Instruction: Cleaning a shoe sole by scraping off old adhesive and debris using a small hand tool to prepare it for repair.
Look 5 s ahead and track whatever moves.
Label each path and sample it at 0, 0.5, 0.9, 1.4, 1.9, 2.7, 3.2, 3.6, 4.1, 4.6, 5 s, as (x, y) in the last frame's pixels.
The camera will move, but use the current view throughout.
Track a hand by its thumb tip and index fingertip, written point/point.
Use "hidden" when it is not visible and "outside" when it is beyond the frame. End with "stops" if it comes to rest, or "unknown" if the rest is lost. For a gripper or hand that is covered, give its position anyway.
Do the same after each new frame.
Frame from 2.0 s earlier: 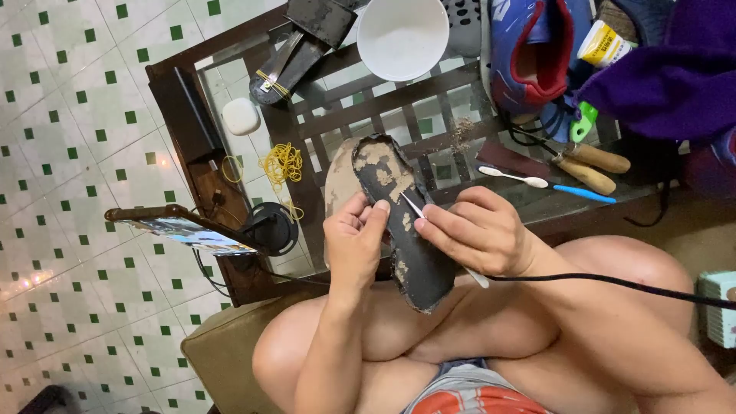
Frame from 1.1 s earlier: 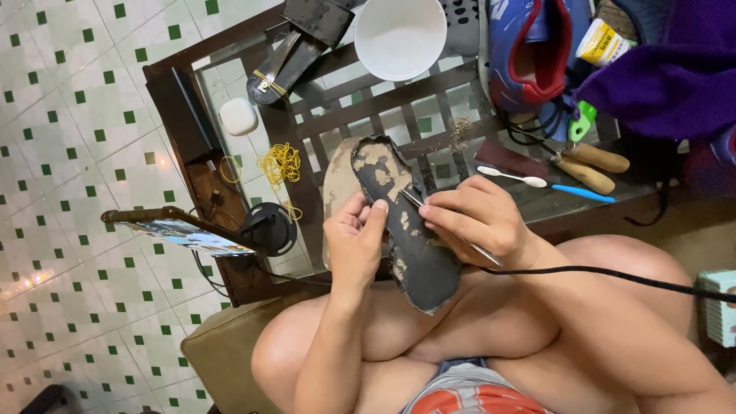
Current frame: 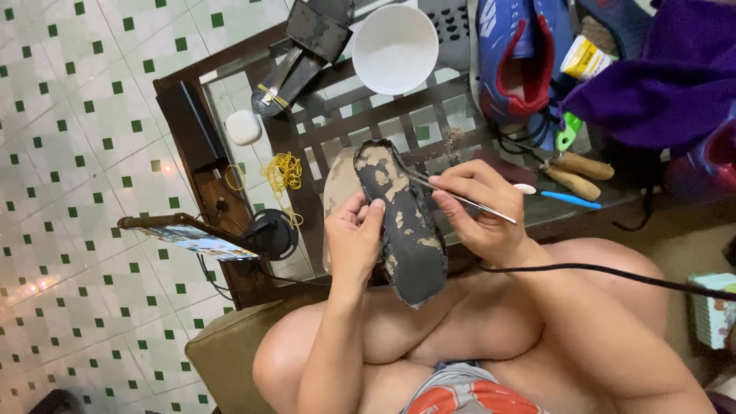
black shoe sole with tan residue: (401, 223) (401, 211) (401, 210) (407, 208) (407, 211) (410, 218) (414, 218) (416, 207) stops
metal tweezers: (460, 199) (460, 193) (462, 205) (470, 196) (459, 173) (455, 173) (457, 174) (463, 171) (466, 166) stops
left hand: (378, 205)/(382, 192) (374, 194)/(379, 185) (375, 190)/(378, 186) (379, 190)/(382, 183) (384, 196)/(385, 187) (389, 197)/(389, 188) (392, 203)/(388, 188) (395, 195)/(405, 186) (409, 213)/(411, 190) (411, 217)/(409, 192) (405, 214)/(404, 188)
right hand: (436, 192)/(431, 183) (433, 189)/(427, 182) (434, 203)/(425, 205) (441, 198)/(434, 203) (439, 176)/(434, 188) (439, 171)/(438, 183) (440, 177)/(443, 188) (445, 181)/(447, 192) (454, 162)/(449, 174) (447, 167)/(447, 182) (455, 164)/(450, 178)

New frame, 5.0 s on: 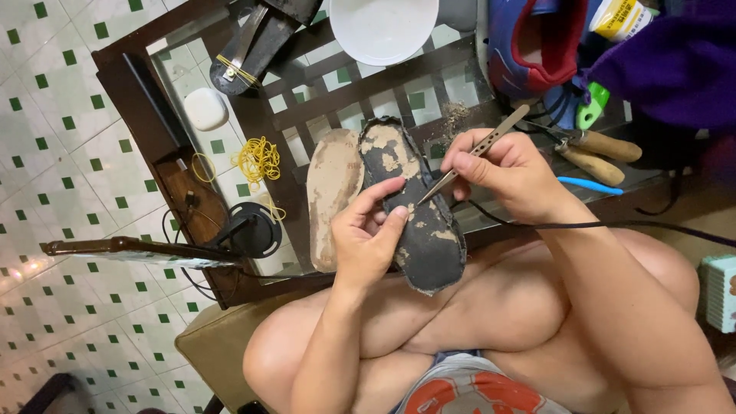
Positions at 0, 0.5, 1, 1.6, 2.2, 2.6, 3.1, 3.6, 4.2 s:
right hand: (458, 156)/(452, 171) (449, 161)/(445, 177) (443, 160)/(440, 176) (447, 158)/(446, 177) (445, 163)/(447, 184) (448, 166)/(450, 181) (458, 164)/(452, 177) (447, 170)/(445, 192) (446, 168)/(449, 187)

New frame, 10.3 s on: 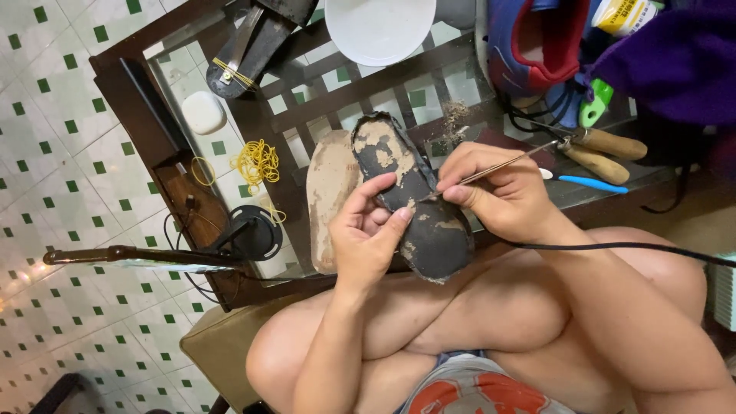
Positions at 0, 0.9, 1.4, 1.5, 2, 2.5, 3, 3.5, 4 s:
black shoe sole with tan residue: (412, 197) (412, 199) (412, 200) (412, 200) (418, 198) (418, 201) (402, 186) (374, 183) (384, 187)
metal tweezers: (485, 173) (480, 180) (484, 177) (484, 177) (492, 168) (480, 155) (514, 122) (464, 166) (463, 164)
left hand: (401, 213)/(388, 181) (405, 214)/(390, 181) (407, 212)/(391, 181) (409, 211)/(393, 182) (413, 210)/(395, 178) (409, 199)/(395, 179) (398, 191)/(382, 170) (383, 204)/(325, 161) (381, 202)/(329, 157)
right hand: (443, 188)/(442, 194) (433, 191)/(433, 197) (438, 189)/(436, 195) (438, 186)/(435, 194) (446, 179)/(442, 188) (454, 169)/(445, 178) (480, 123)/(452, 139) (435, 175)/(431, 179) (441, 178)/(436, 183)

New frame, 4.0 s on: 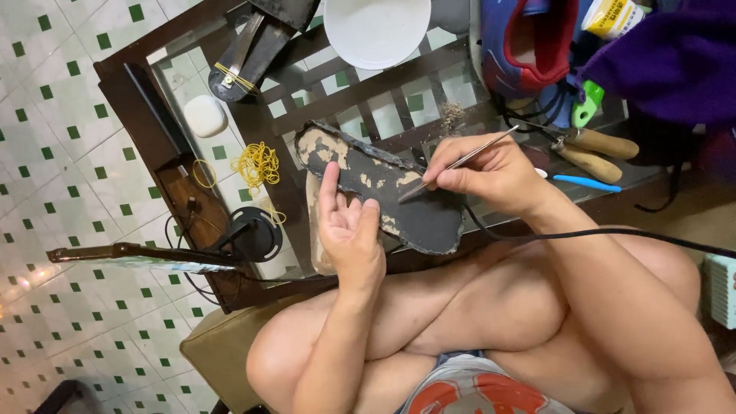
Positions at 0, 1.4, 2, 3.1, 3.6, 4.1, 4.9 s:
black shoe sole with tan residue: (381, 187) (309, 179) (328, 176) (351, 166) (360, 169) (383, 174) (394, 165)
metal tweezers: (458, 164) (426, 184) (402, 178) stops
dark red sandpaper piece: (536, 159) (536, 159) (484, 143) (427, 197) (433, 168) (474, 143) (435, 163)
blue and white toothbrush: (551, 177) (551, 177) (538, 198) (551, 199) stops
left hand: (378, 202)/(327, 159) (349, 191)/(281, 184) (359, 197)/(287, 181) (401, 215)/(325, 166) (404, 216)/(332, 161) (408, 222)/(347, 157) (393, 200)/(389, 178)
right hand: (436, 177)/(432, 183) (421, 191)/(441, 179) (498, 149)/(508, 147) (419, 202)/(419, 204) (420, 175)/(421, 180) (443, 148)/(450, 149) (432, 174)/(438, 179)

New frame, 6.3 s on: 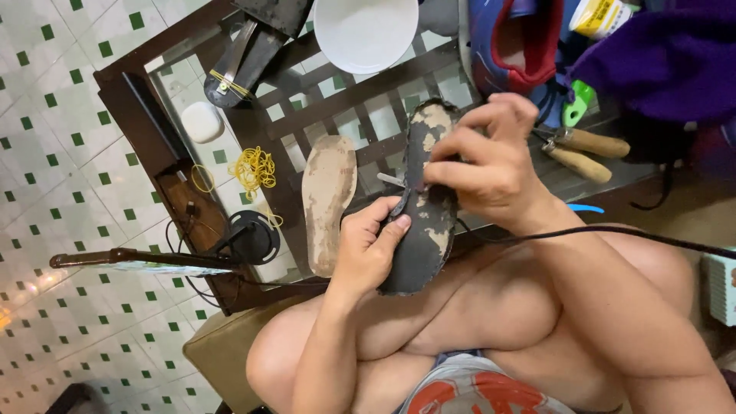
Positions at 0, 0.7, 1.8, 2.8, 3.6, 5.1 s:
black shoe sole with tan residue: (425, 198) (421, 196) (421, 193) (416, 184) (438, 168) (439, 166)
dark red sandpaper piece: (423, 179) hidden hidden (458, 140) (482, 123) (484, 124)
left hand: (404, 216)/(417, 211) (401, 213)/(413, 210) (405, 213)/(417, 210) (412, 210)/(407, 200) (142, 332)/(75, 351) (140, 288)/(117, 259)
right hand: (437, 162)/(419, 180) (444, 190)/(427, 189) (429, 202)/(413, 204) (450, 157)/(443, 137) (465, 149)/(471, 124) (466, 149)/(472, 121)

